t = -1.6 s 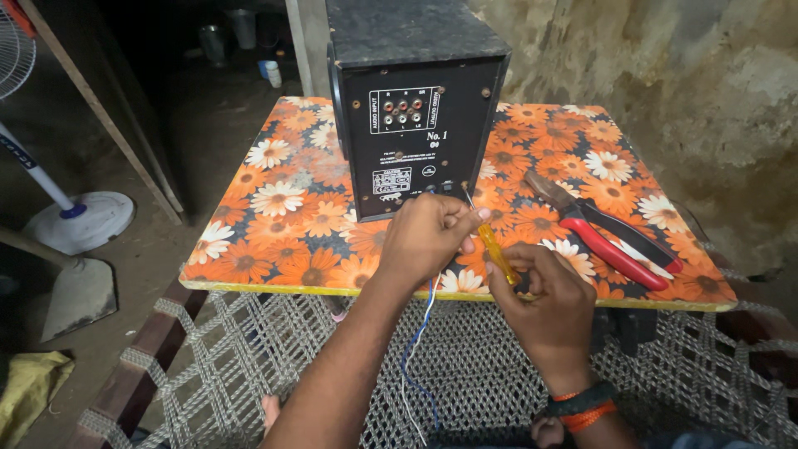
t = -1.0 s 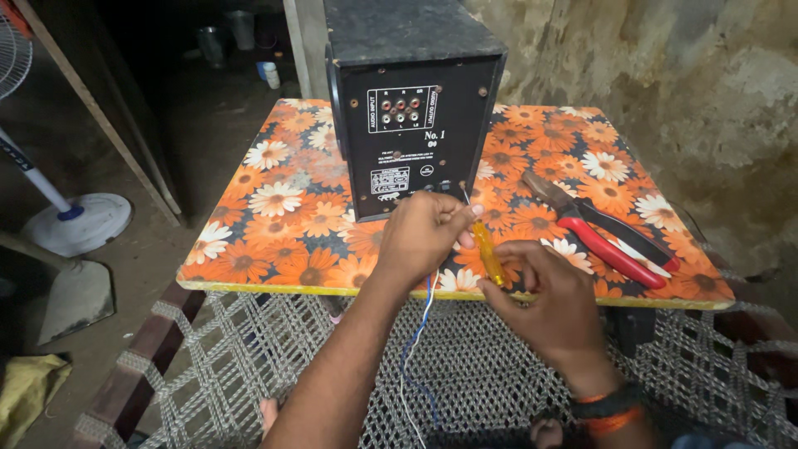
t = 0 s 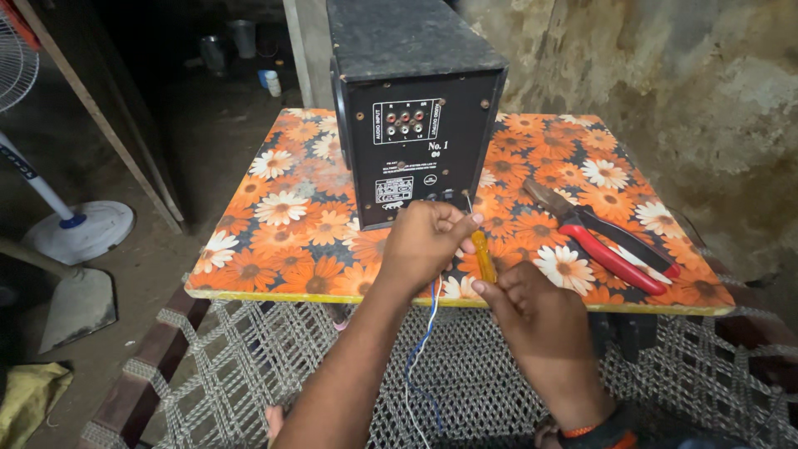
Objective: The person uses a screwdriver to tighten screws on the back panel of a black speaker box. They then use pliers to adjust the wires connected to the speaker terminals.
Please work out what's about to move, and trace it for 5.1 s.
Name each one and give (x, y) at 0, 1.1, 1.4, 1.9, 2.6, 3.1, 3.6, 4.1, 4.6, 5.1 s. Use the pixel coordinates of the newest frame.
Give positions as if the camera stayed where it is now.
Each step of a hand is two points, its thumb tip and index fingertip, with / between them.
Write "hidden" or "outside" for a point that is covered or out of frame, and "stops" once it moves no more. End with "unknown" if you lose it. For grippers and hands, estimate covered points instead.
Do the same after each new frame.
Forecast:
yellow-handled screwdriver: (481, 251) (478, 251) (485, 252) (493, 245) stops
left hand: (482, 216)/(469, 241) (479, 213)/(484, 232) (485, 209)/(476, 225) (479, 220)/(482, 229) (481, 219)/(480, 228) (485, 216)/(477, 227) (481, 215)/(480, 227) (482, 212)/(479, 230) (485, 222)/(488, 229) (479, 216)/(489, 225)
right hand: (480, 286)/(501, 293) (484, 283)/(492, 283) (480, 296)/(507, 277) (508, 273)/(512, 281) (498, 280)/(515, 285) (503, 280)/(523, 268) (503, 273)/(511, 274) (502, 276)/(521, 278) (510, 270)/(516, 276) (495, 285)/(521, 270)

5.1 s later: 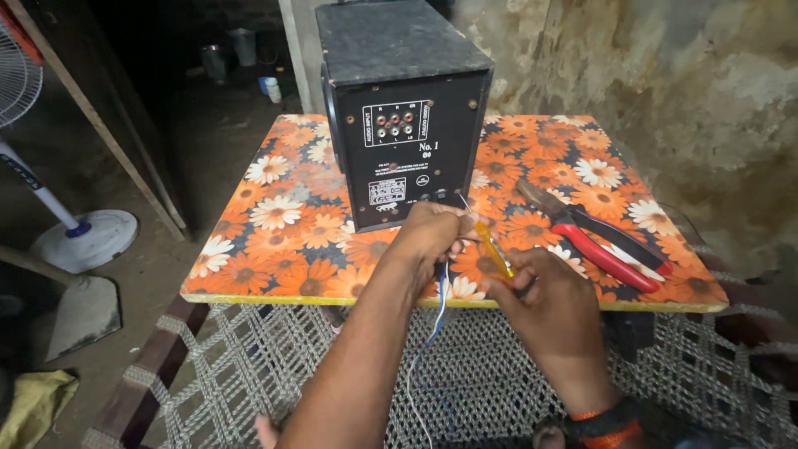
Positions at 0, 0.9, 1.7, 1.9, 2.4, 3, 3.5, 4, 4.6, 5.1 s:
left hand: (474, 214)/(484, 223) (481, 209)/(482, 228) (487, 208)/(474, 223) (486, 211)/(483, 230) (476, 220)/(487, 225) (491, 217)/(478, 231) (490, 219)/(493, 236) (496, 217)/(476, 233) (489, 217)/(480, 231) (493, 216)/(472, 234)
right hand: (489, 282)/(515, 267) (498, 267)/(512, 274) (495, 276)/(518, 270) (493, 275)/(517, 284) (491, 274)/(514, 274) (490, 279)/(519, 263) (499, 268)/(511, 277) (495, 276)/(514, 267) (496, 269)/(522, 252) (497, 279)/(516, 267)

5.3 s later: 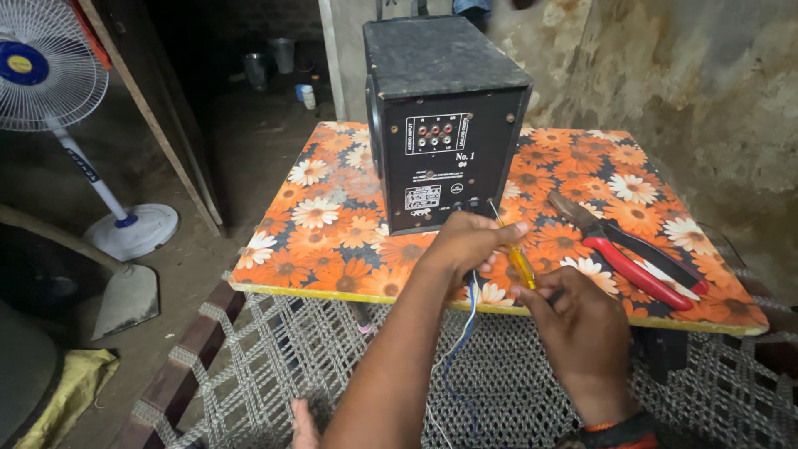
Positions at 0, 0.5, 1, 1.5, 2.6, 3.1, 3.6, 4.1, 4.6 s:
right hand: (520, 290)/(543, 291) (529, 277)/(542, 285) (520, 285)/(543, 279) (522, 282)/(540, 281) (523, 278)/(538, 288) (523, 279)/(538, 282) (524, 279)/(536, 287) (523, 288)/(543, 273) (537, 277)/(545, 293)

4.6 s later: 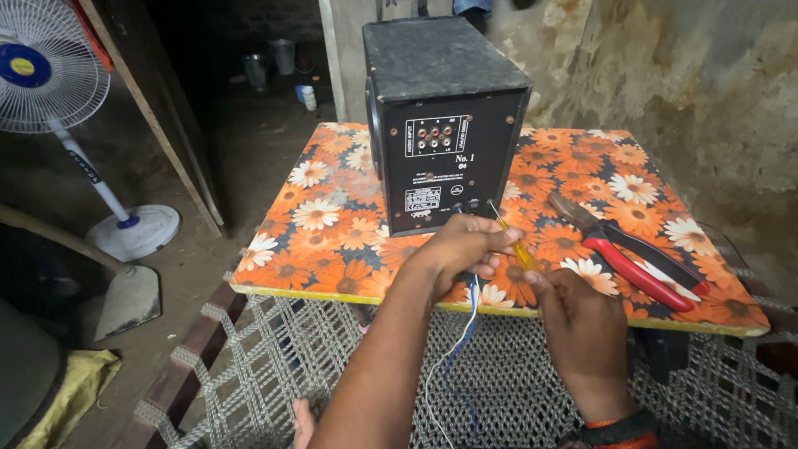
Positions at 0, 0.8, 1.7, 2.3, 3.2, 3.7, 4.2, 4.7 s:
right hand: (533, 277)/(541, 292) (522, 277)/(533, 291) (519, 276)/(533, 297) (508, 293)/(530, 273) stops

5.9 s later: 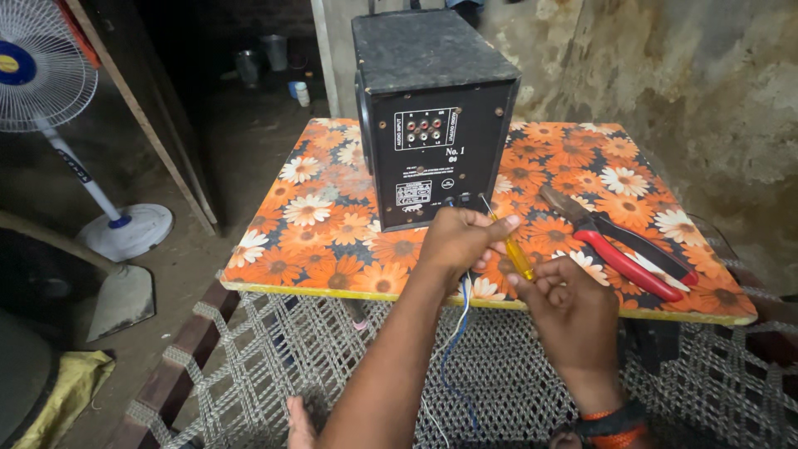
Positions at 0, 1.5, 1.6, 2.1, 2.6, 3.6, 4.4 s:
yellow-handled screwdriver: (512, 249) (507, 248) (503, 249) (493, 252) (491, 251) (491, 255) (496, 260)
red and black pliers: (616, 238) (616, 238) (616, 238) (612, 236) (658, 211) (642, 221) (642, 221)
right hand: (514, 278)/(533, 280) (515, 272)/(526, 291) (542, 270)/(544, 267) (632, 281)/(640, 262) (689, 250)/(703, 241) (611, 263)/(605, 245) (586, 257)/(594, 239)

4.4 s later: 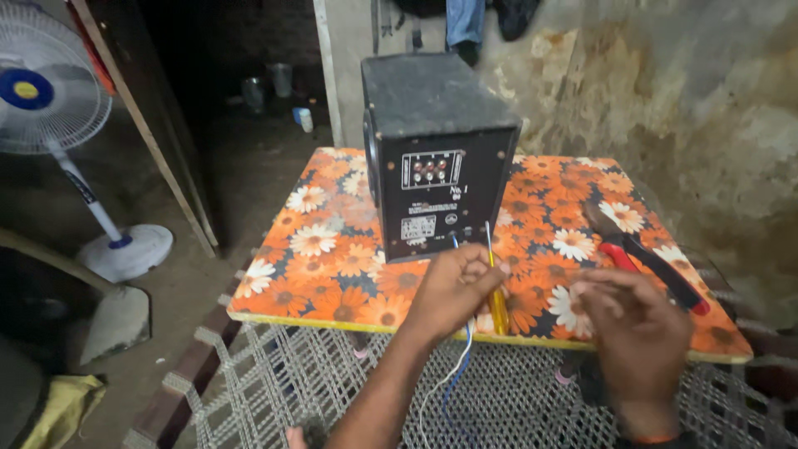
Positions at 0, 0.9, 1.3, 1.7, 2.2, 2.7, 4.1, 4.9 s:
yellow-handled screwdriver: (496, 294) (505, 317) (503, 314) (502, 318) (505, 322) (508, 323) (416, 297) (419, 304)
left hand: (506, 268)/(502, 279) (518, 301)/(518, 298) (514, 292)/(509, 293) (515, 300)/(514, 299) (514, 307)/(517, 302) (521, 310)/(513, 308) (416, 275)/(419, 274) (418, 268)/(427, 279)
right hand: (584, 293)/(590, 275) (532, 303)/(554, 284) (526, 310)/(551, 282) (527, 311)/(525, 295) (530, 316)/(527, 306) (534, 318)/(531, 307) (583, 303)/(585, 293) (495, 330)/(496, 306)

